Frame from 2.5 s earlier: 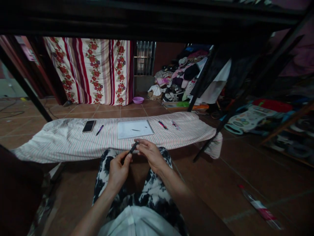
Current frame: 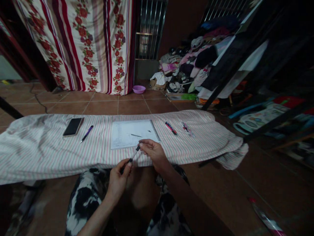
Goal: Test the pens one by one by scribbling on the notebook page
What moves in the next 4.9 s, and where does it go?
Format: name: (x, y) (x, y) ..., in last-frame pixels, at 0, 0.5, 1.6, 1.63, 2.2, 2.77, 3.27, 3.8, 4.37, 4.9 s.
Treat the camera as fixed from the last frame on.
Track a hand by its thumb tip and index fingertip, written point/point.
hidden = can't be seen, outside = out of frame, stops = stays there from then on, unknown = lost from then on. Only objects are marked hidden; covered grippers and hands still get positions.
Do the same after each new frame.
black pen barrel: (128, 163) (127, 147) (129, 136) (129, 136) (130, 137) (129, 137) (128, 136) stops
black pen grip section: (138, 147) (145, 132) (139, 130) (139, 130) (138, 129) (136, 133) stops
left hand: (132, 163)/(132, 161) (132, 145)/(131, 144) (132, 135)/(132, 134) (132, 135)/(133, 134) (132, 136)/(133, 135) (133, 136)/(134, 135) (131, 134)/(132, 136) (129, 133)/(129, 134) stops
right hand: (139, 144)/(139, 143) (146, 130)/(148, 130) (141, 132)/(140, 129) (141, 132)/(140, 129) (138, 129)/(137, 128) (136, 129)/(137, 130) (142, 134)/(141, 134) (142, 137)/(141, 137) stops

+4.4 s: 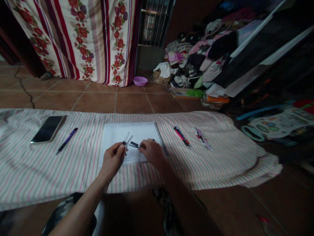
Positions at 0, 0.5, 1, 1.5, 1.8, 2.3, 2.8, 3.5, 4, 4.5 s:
black pen barrel: (121, 147) (121, 146) (121, 143) (123, 143) (124, 143) (127, 144) (130, 145) (132, 148) stops
thin black ink refill: (136, 147) (136, 147) (138, 147) (137, 147) (138, 147) (143, 143) (150, 138) (162, 133) stops
left hand: (125, 145)/(126, 144) (125, 144)/(125, 143) (126, 142)/(126, 141) (128, 141)/(127, 140) (129, 141)/(128, 140) (133, 142)/(132, 142) (136, 143)/(136, 144) (139, 147)/(137, 147) stops
right hand: (140, 148)/(141, 148) (141, 149)/(141, 148) (141, 151)/(141, 149) (142, 150)/(142, 151) (143, 149)/(143, 150) (147, 146)/(145, 145) (156, 135)/(155, 137) (171, 128)/(168, 130) (169, 127)/(167, 130) (168, 128)/(166, 130)

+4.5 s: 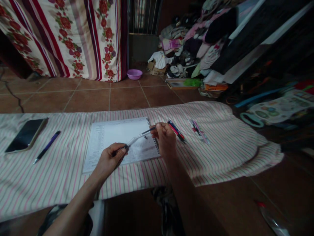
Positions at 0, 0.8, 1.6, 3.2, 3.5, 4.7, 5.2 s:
black pen barrel: (121, 149) (122, 151) (122, 150) hidden (116, 147) (112, 150) (114, 152)
black pen grip section: (124, 143) (124, 143) hidden (125, 145) (124, 144) (134, 134) (138, 133)
thin black ink refill: (148, 131) (143, 135) (133, 141) hidden (124, 135) (123, 138) (126, 142)
right hand: (157, 123)/(156, 126) (152, 126)/(152, 125) (137, 134)/(137, 135) (125, 149)/(123, 146) (127, 148)/(124, 144) (135, 136)/(133, 131) (142, 132)/(141, 128)

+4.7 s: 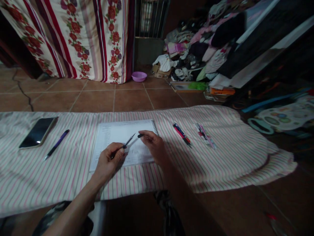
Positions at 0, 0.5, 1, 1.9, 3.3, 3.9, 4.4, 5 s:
black pen barrel: (119, 150) (121, 153) (122, 152) hidden (125, 152) stops
black pen grip section: (141, 136) (145, 135) (146, 134) (148, 133) (143, 138) (143, 138) (142, 139) (138, 142)
thin black ink refill: (130, 140) (133, 143) (133, 141) hidden (135, 144) (136, 144) (135, 144) hidden
right hand: (142, 138)/(139, 133) (148, 134)/(147, 130) (150, 135)/(147, 127) (151, 132)/(150, 129) (146, 137)/(144, 132) (146, 137)/(144, 133) (145, 138)/(144, 134) (141, 142)/(140, 135)

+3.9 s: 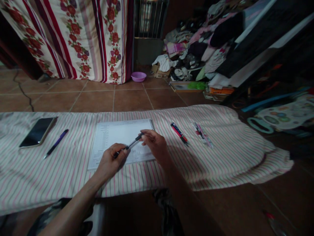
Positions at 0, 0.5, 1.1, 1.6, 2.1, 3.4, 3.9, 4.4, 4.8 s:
black pen grip section: (139, 137) (139, 137) (134, 140) (132, 142) (131, 143) (132, 143) (134, 142) (132, 142) (131, 142)
right hand: (142, 136)/(141, 132) (142, 137)/(140, 133) (138, 141)/(137, 134) (135, 142)/(133, 138) (134, 142)/(134, 141) (133, 142)/(132, 136) (131, 141)/(134, 142) (133, 142)/(132, 141) (132, 142)/(130, 138)

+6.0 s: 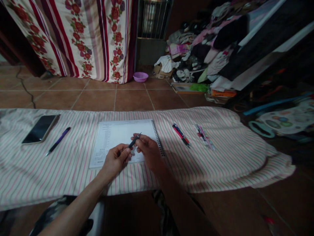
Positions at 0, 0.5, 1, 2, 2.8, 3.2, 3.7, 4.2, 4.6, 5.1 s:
right hand: (136, 141)/(134, 138) (135, 141)/(135, 140) (135, 141)/(134, 140) (135, 141)/(135, 141) (137, 140)/(134, 136) (136, 141)/(133, 136) (136, 141)/(133, 138) (148, 134)/(147, 132) (153, 137)/(152, 136) (151, 139)/(151, 138)

